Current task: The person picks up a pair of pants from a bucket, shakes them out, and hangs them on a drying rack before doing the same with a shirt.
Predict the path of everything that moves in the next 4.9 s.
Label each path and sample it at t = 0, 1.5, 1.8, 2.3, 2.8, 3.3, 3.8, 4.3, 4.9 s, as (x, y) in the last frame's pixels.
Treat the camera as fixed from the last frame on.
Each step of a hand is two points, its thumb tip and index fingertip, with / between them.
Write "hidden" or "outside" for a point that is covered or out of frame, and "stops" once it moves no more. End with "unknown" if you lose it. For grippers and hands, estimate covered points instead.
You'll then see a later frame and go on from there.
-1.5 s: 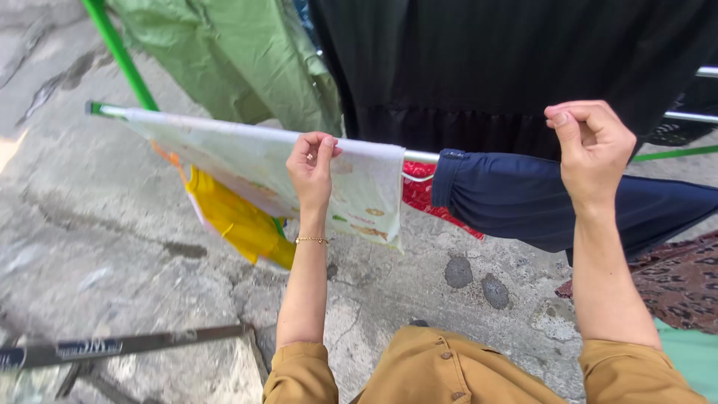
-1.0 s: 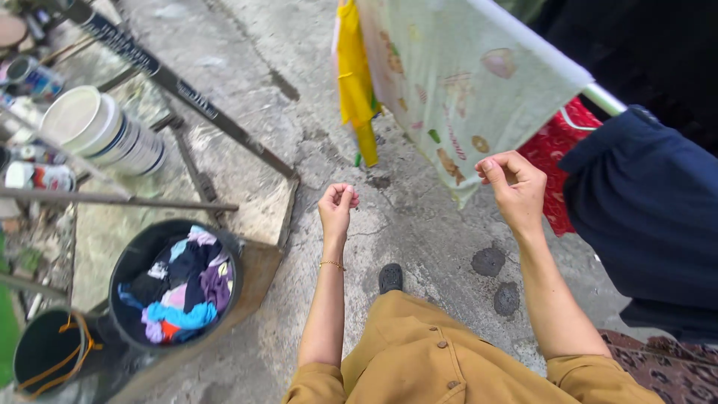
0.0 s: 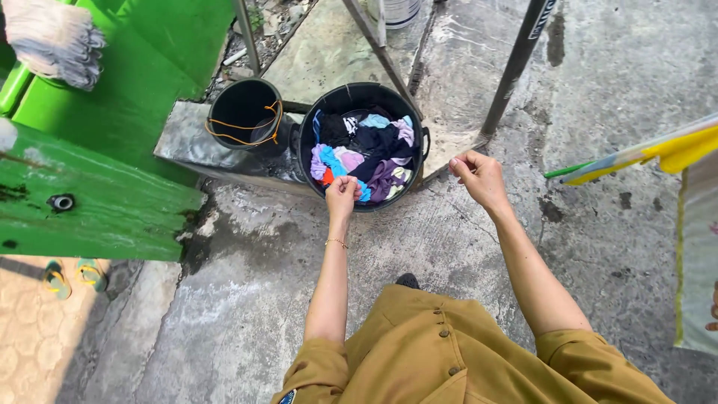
navy blue pants: (376, 144) (368, 145) (343, 120) (341, 104) (338, 109) (359, 109) (386, 99) (393, 92) (382, 72)
left hand: (355, 177)/(356, 180) (367, 179)/(354, 156) (335, 142)/(323, 133) (366, 151)/(361, 127) (366, 172)/(362, 168) (367, 166)/(363, 164) (353, 118)/(380, 120) (366, 111)/(379, 104) (385, 87)/(380, 86)
right hand: (452, 160)/(451, 165) (386, 151)/(379, 140) (358, 113)/(354, 102) (383, 147)/(379, 141) (358, 123)/(346, 107) (361, 139)/(350, 128) (382, 99)/(383, 88) (410, 55)/(402, 63) (371, 33)/(363, 40)

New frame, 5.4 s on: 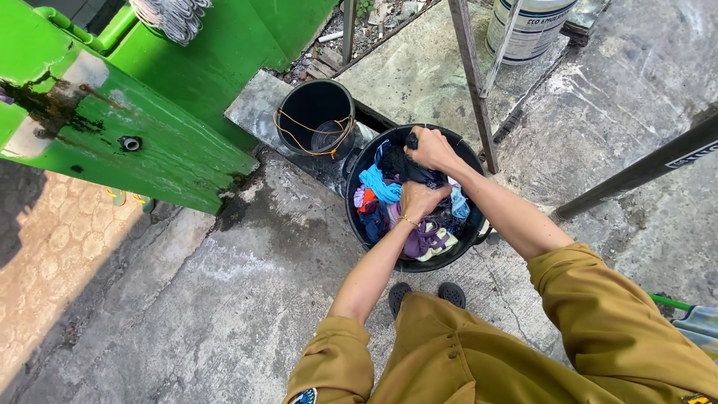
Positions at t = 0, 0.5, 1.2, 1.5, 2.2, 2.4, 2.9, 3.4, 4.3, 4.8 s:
navy blue pants: (424, 172) (419, 162) (434, 167) (431, 169) (414, 174) (419, 164) (437, 158) (464, 152) (524, 112) (615, 199)
left hand: (451, 191)/(431, 190) (410, 165)/(428, 167) (407, 178)/(435, 171) (446, 192)/(447, 178) (444, 185)/(423, 171) (433, 184)/(410, 164) (409, 128)/(415, 129) (434, 115)/(441, 116) (444, 86)/(449, 92) (529, 242)/(559, 180)
right hand: (404, 151)/(410, 142) (457, 128)/(415, 129) (436, 135)/(426, 113) (408, 136)/(410, 131) (396, 160)/(398, 141) (407, 151)/(409, 140) (465, 140)/(465, 123) (524, 119)/(487, 122) (614, 95)/(606, 87) outside

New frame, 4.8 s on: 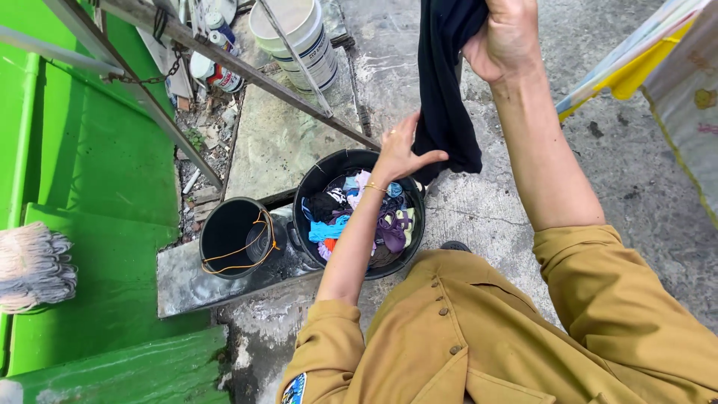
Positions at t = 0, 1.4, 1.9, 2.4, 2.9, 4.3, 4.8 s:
navy blue pants: (445, 79) (643, 154) (695, 189) outside outside outside outside
left hand: (446, 154)/(420, 108) (655, 139)/(651, 126) (592, 170)/(574, 202) outside outside outside outside
right hand: outside (631, 174)/(648, 149) outside outside outside outside outside

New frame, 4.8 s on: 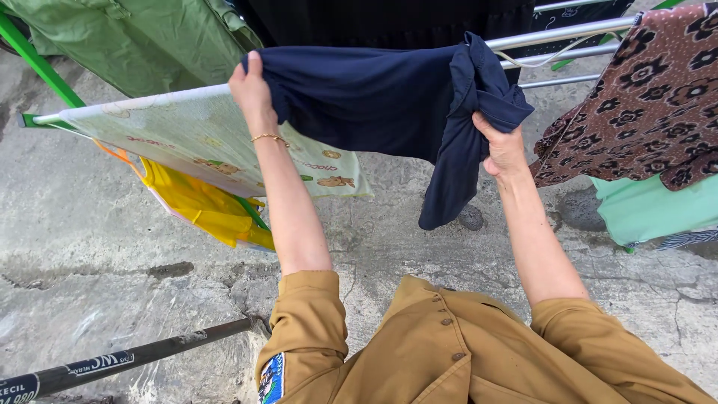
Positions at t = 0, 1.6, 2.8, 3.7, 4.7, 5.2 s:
navy blue pants: (471, 118) (463, 81) (472, 92) (473, 95) (460, 100) (445, 101)
navy garment with gathered cuff: (359, 99) (259, 109) stops
left hand: (251, 51)/(261, 53) (418, 52)/(448, 47) (433, 56)/(432, 47) (368, 56)/(357, 64) (299, 63)/(308, 68) (300, 44)/(308, 53)

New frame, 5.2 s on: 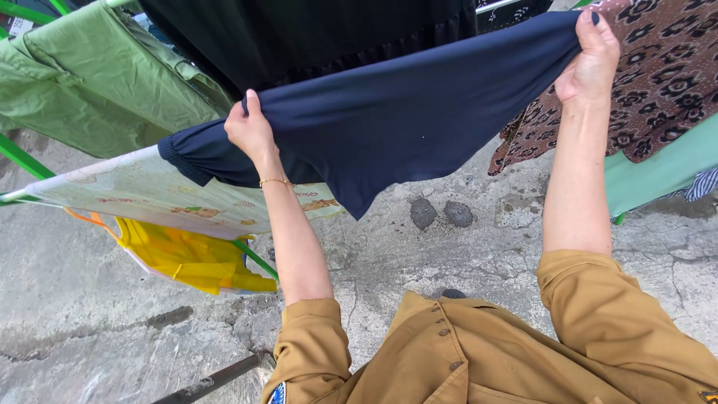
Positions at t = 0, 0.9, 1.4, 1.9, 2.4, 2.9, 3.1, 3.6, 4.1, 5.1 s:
navy blue pants: (409, 118) (416, 125) (417, 127) (392, 129) (392, 129) hidden hidden hidden hidden hidden
left hand: (256, 88)/(266, 94) (307, 143)/(314, 140) (331, 194)/(327, 195) (322, 264)/(323, 265) (290, 403)/(293, 400) outside outside outside outside outside
right hand: (583, 11)/(575, 9) (497, 98)/(507, 85) (502, 154)/(510, 156) (430, 202)/(427, 204) (340, 285)/(339, 289) outside outside outside outside outside

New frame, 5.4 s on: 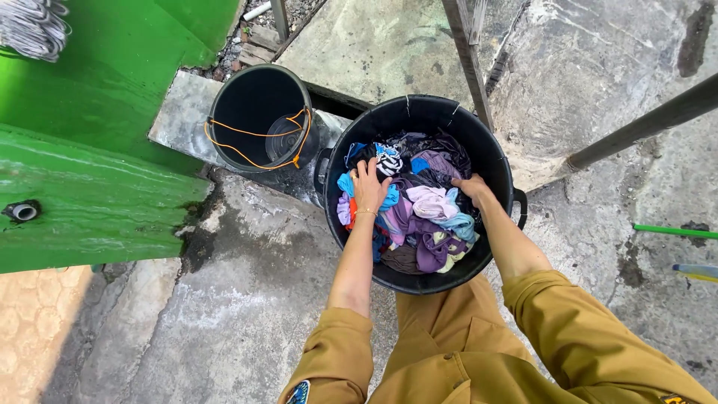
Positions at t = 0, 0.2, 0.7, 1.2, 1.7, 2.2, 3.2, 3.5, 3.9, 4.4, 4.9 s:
black shirt with bluish stripe: (454, 166) (454, 173) (442, 191) (453, 188) (428, 191) (412, 162) (423, 134) (424, 120) (408, 150) (396, 159) (394, 162)
left hand: (391, 180)/(375, 156) (391, 189)/(377, 161) (429, 221)/(411, 178) (434, 238)/(401, 169) (459, 213)/(425, 167) (399, 173)/(411, 158) (337, 145)/(375, 159) (344, 182)/(347, 197) (385, 181)/(340, 101) (375, 152)/(365, 113) (351, 166)/(318, 93)
right hand: (450, 179)/(466, 173) (445, 181)/(457, 182) (442, 180)/(463, 176) (467, 158)/(463, 161) (419, 171)/(408, 158) (470, 208)/(464, 158) (422, 101)/(448, 79) (432, 52)/(446, 23) (405, 140)/(412, 94) (440, 165)/(445, 72) (413, 126)/(396, 102)

